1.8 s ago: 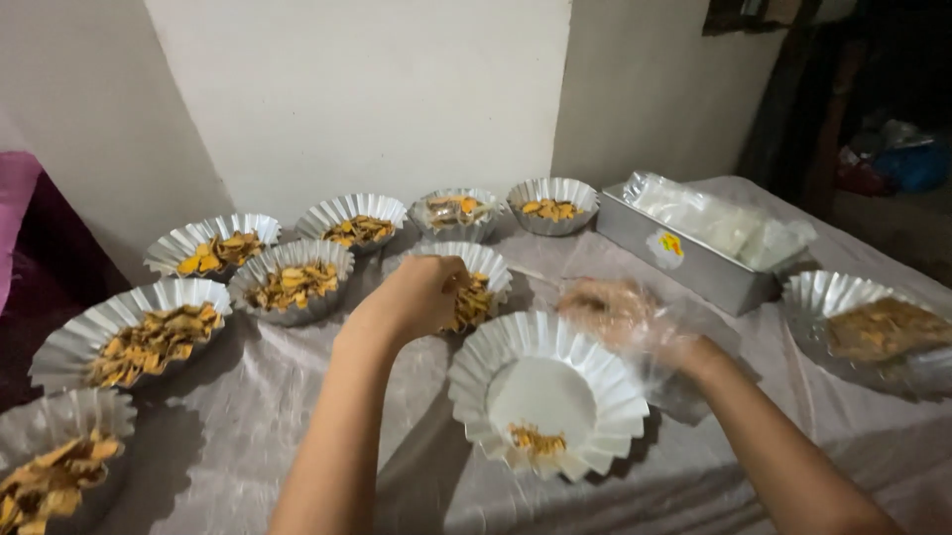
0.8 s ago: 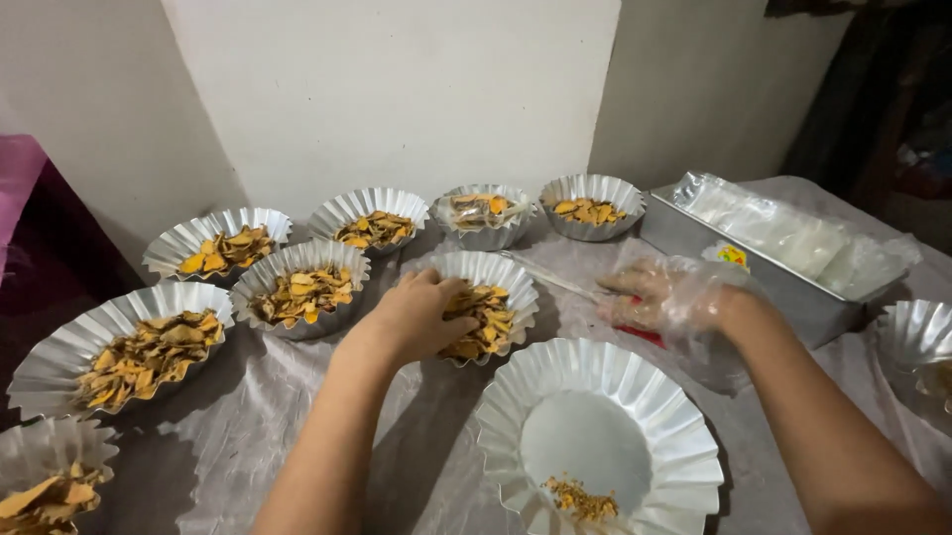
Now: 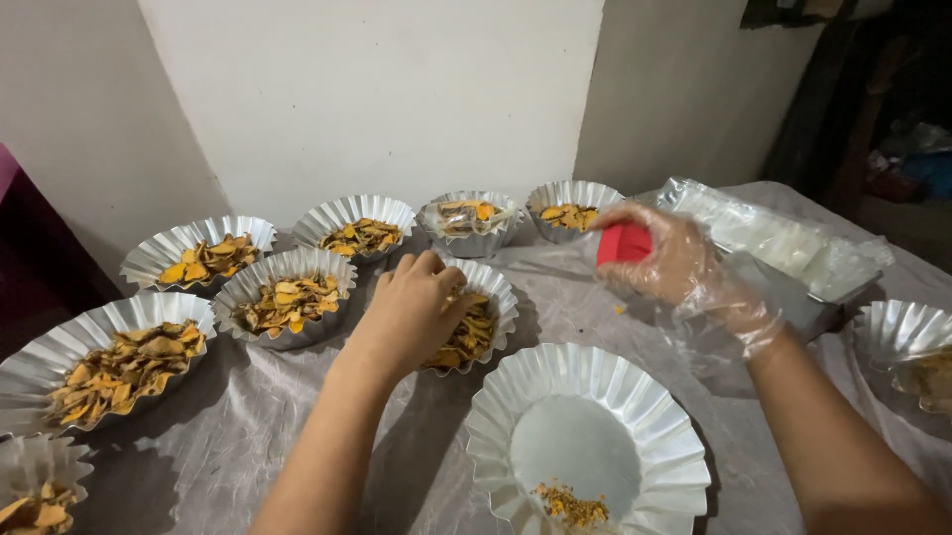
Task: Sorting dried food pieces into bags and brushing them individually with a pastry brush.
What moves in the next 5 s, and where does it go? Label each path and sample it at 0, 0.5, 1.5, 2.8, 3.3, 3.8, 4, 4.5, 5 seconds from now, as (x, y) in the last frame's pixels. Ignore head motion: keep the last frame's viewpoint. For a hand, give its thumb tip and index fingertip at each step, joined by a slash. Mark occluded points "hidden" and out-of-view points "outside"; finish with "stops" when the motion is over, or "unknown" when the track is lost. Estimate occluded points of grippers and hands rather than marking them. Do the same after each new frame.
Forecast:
red silicone pastry brush with clear handle: (573, 250) (594, 214) (577, 239) (585, 219) (566, 221) (641, 230) (648, 219) (687, 219) (673, 256)
left hand: (465, 306)/(460, 289) (473, 294)/(471, 264) (477, 271)/(485, 249) (555, 282)/(540, 285) (562, 301)/(547, 299) (477, 341)/(454, 308) (476, 348)/(460, 309) (473, 312)/(475, 299) (467, 318)/(469, 309)
right hand: (594, 278)/(597, 226) (638, 226)/(650, 166) (659, 213)/(624, 167) (686, 212)/(648, 164) (535, 284)/(522, 262) (608, 219)/(614, 222) (620, 226)/(621, 231) (632, 214)/(619, 223) (608, 224)/(607, 208)

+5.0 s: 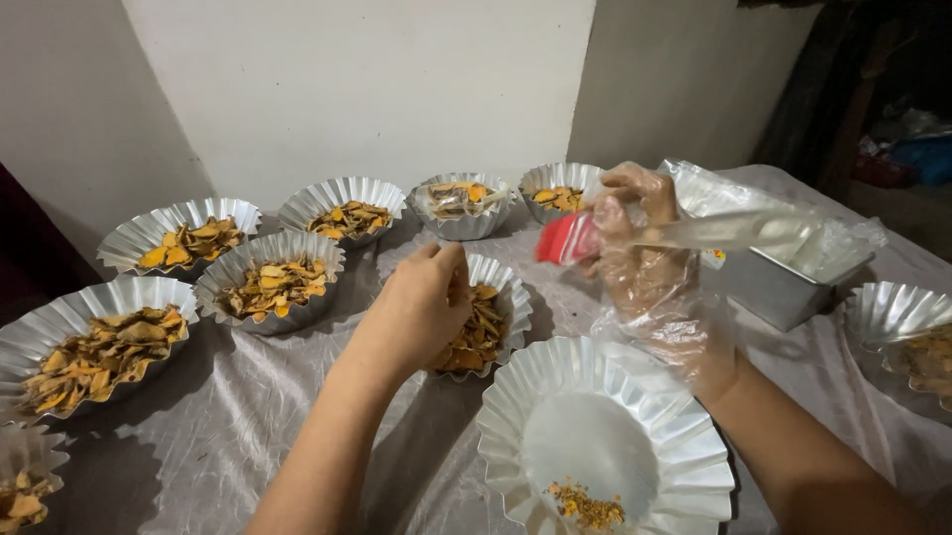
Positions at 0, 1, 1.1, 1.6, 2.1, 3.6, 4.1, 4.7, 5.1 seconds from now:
red silicone pastry brush with clear handle: (669, 235) (635, 216) (629, 220) (598, 232) (593, 232) (633, 223) (667, 248) (685, 240) (684, 236)
round orange dried slice: hidden hidden hidden hidden hidden (479, 280) (491, 281) (502, 277) (502, 276)
left hand: (457, 301)/(459, 292) (456, 316)/(459, 299) (454, 317)/(457, 301) (448, 312)/(459, 298) (453, 317)/(462, 304) (479, 291)/(476, 286) (494, 267)/(495, 249) stops
right hand: (603, 201)/(602, 185) (589, 211)/(575, 204) (577, 223)/(572, 208) (539, 289)/(535, 247) (532, 311)/(527, 286) (540, 257)/(545, 269) (586, 193)/(560, 203) (616, 182)/(580, 191) (622, 178)/(573, 205)

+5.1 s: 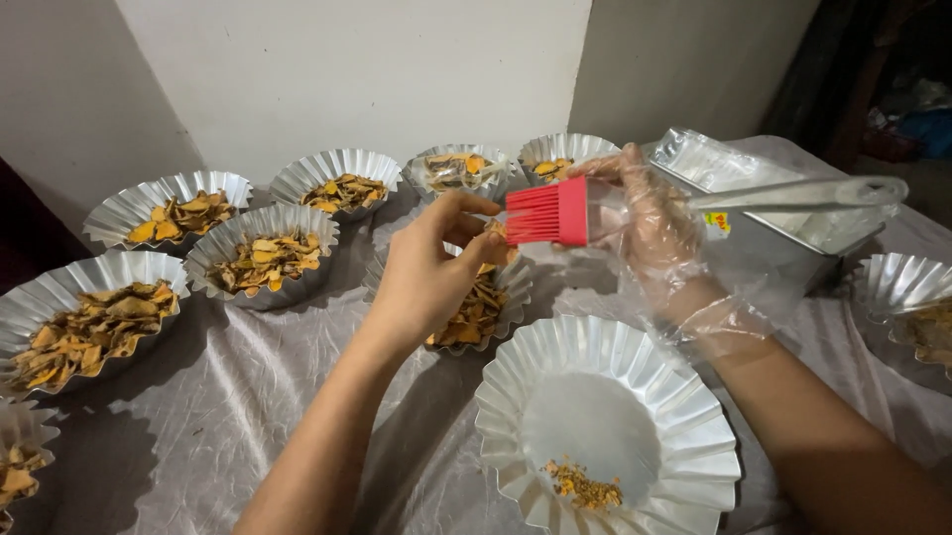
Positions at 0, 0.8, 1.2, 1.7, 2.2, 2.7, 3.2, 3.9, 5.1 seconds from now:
red silicone pastry brush with clear handle: (692, 202) (690, 201) (671, 205) (664, 206) (712, 191) (707, 189) (690, 193) (700, 180) (663, 198)
round orange dried slice: (501, 247) (506, 230) (510, 235) (508, 233) (567, 316) (588, 368) (560, 376) (539, 267) (627, 477)
left hand: (498, 236)/(499, 212) (483, 217)/(487, 194) (498, 220)/(498, 205) (494, 218)/(498, 203) (554, 296)/(572, 276) (576, 361)/(587, 339) (575, 351)/(581, 342) (527, 245)/(530, 233) (533, 251)/(528, 216)
right hand: (628, 141)/(576, 172) (646, 142)/(575, 164) (640, 145)/(567, 182) (628, 156)/(555, 197) (687, 132)/(613, 144) (667, 139)/(609, 152) (645, 144)/(605, 175) (648, 137)/(621, 194) (638, 136)/(604, 225)

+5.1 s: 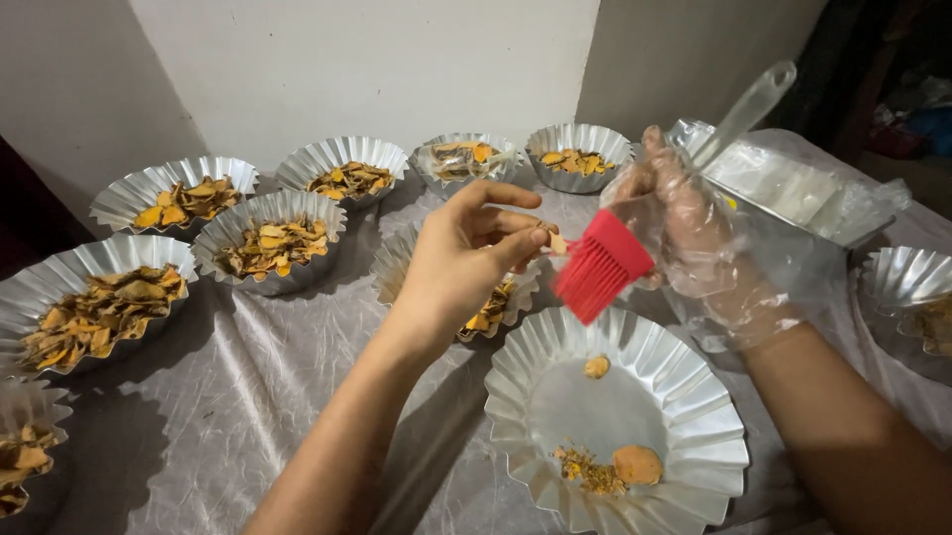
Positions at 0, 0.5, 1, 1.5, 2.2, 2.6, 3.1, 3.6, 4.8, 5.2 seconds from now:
red silicone pastry brush with clear handle: (677, 186) (719, 156) (689, 177) (686, 179) (729, 167) (715, 172) (686, 183) (670, 195) (689, 188) (721, 179)
narrow orange dried slice: hidden hidden hidden hidden hidden hidden (509, 241) (510, 229) (511, 228) (558, 294)
left hand: (544, 237)/(539, 202) (551, 255)/(562, 224) (542, 249)/(547, 225) (530, 223)/(528, 211) (505, 291)/(503, 282) (463, 300)/(464, 289) (504, 259)/(515, 244) (502, 247)/(507, 169) (499, 217)/(494, 182) (537, 268)/(555, 237)
right hand: (652, 121)/(616, 213) (704, 109)/(668, 167) (665, 121)/(638, 172) (658, 120)/(611, 202) (700, 120)/(663, 168) (680, 131)/(647, 163) (648, 129)/(585, 181) (635, 136)/(575, 204) (652, 134)/(576, 180) (709, 117)/(635, 153)

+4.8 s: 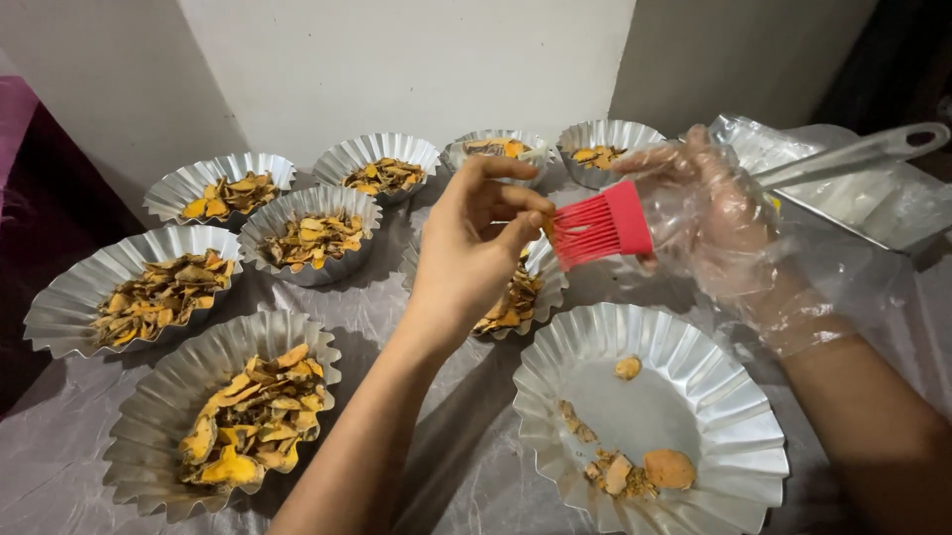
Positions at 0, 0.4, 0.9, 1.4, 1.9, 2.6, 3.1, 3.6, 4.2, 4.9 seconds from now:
red silicone pastry brush with clear handle: (736, 187) (770, 178) (776, 178) (736, 187) (743, 191) (750, 197) (784, 180) (770, 182) (757, 181) (724, 199)
narrow orange dried slice: (547, 226) (594, 293) (649, 401) stops
broad orange dried slice: hidden hidden hidden (501, 259) (535, 241) (539, 241) (608, 346) (617, 387) stops
left hand: (537, 215)/(534, 180) (574, 266)/(594, 236) (489, 291)/(495, 298) (506, 269)/(512, 276) (541, 248)/(548, 231) (536, 243)/(542, 227) (590, 309)/(610, 303) (510, 306)/(511, 279) (507, 304)/(513, 278) (531, 274)/(526, 263)
right hand: (698, 132)/(615, 178) (759, 114)/(677, 151) (745, 130)/(671, 169) (725, 126)/(654, 182) (706, 116)/(612, 193) (676, 142)/(642, 170) (744, 106)/(668, 142) (729, 107)/(649, 156) (700, 125)/(632, 176) (692, 138)/(614, 191)

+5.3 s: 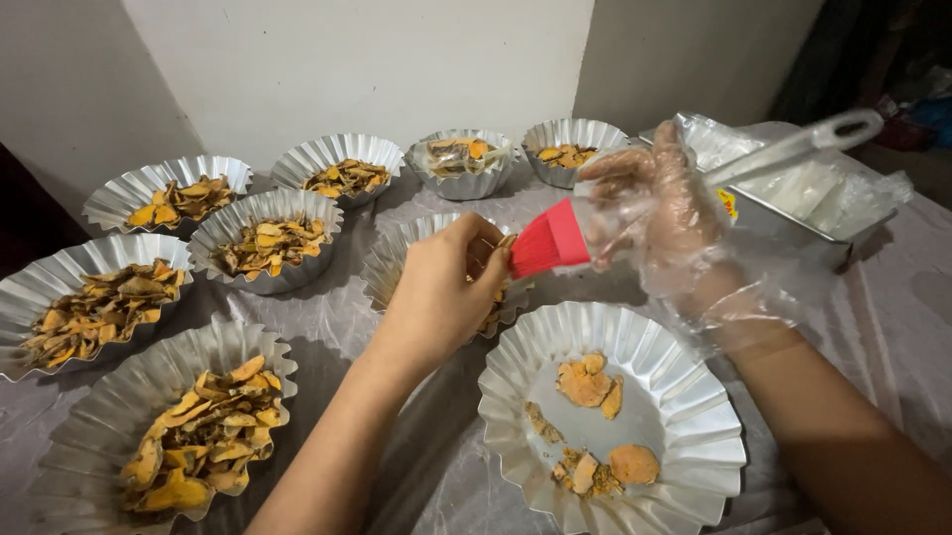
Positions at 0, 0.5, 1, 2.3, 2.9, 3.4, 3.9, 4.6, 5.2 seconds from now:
yellow dried slice pieces: (504, 247) (510, 244) (508, 245) (536, 400) stops
left hand: (503, 256)/(501, 251) (507, 249)/(501, 252) (508, 254)/(505, 246) (534, 267)/(535, 238) (533, 258)/(532, 242) (488, 282)/(490, 269) (491, 310)/(477, 278) (489, 261)/(498, 238) (488, 247)/(483, 217)
right hand: (680, 129)/(580, 183) (650, 133)/(577, 196) (685, 123)/(596, 188) (669, 134)/(618, 182) (676, 125)/(617, 196) (699, 126)/(645, 171) (681, 133)/(631, 176) (712, 130)/(594, 177) (625, 167)/(591, 175)

